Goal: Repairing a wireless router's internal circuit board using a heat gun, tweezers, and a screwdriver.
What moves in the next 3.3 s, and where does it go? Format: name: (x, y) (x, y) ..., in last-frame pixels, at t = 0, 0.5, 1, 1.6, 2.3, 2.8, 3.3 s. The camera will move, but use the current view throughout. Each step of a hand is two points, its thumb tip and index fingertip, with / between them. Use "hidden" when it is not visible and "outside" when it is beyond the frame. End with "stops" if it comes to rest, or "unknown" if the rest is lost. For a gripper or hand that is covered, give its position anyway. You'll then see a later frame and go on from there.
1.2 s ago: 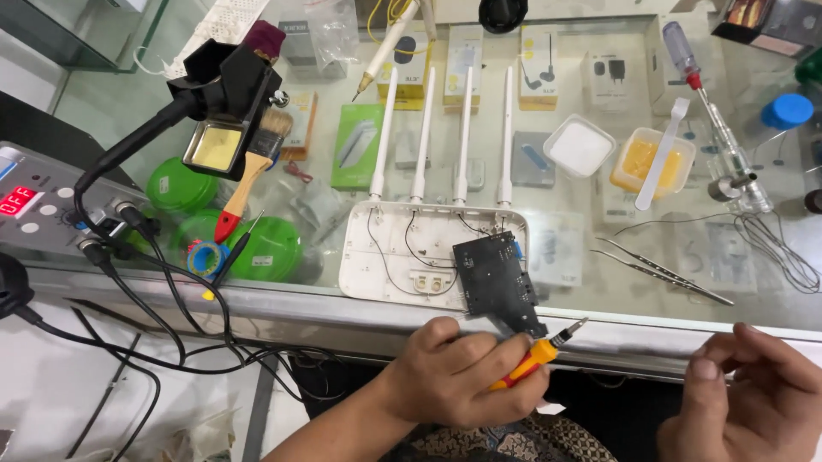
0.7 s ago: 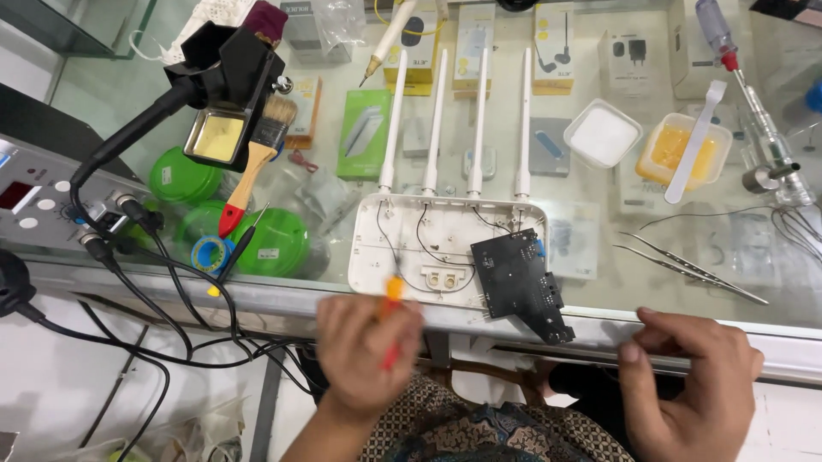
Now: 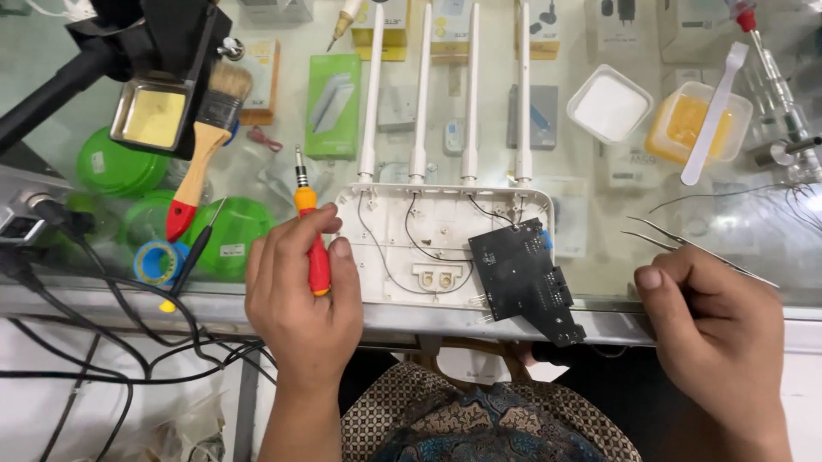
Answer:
right hand: (653, 268)/(655, 307) (657, 267)/(677, 321) (651, 283)/(643, 300) (605, 339)/(627, 286) (578, 375)/(603, 278) stops

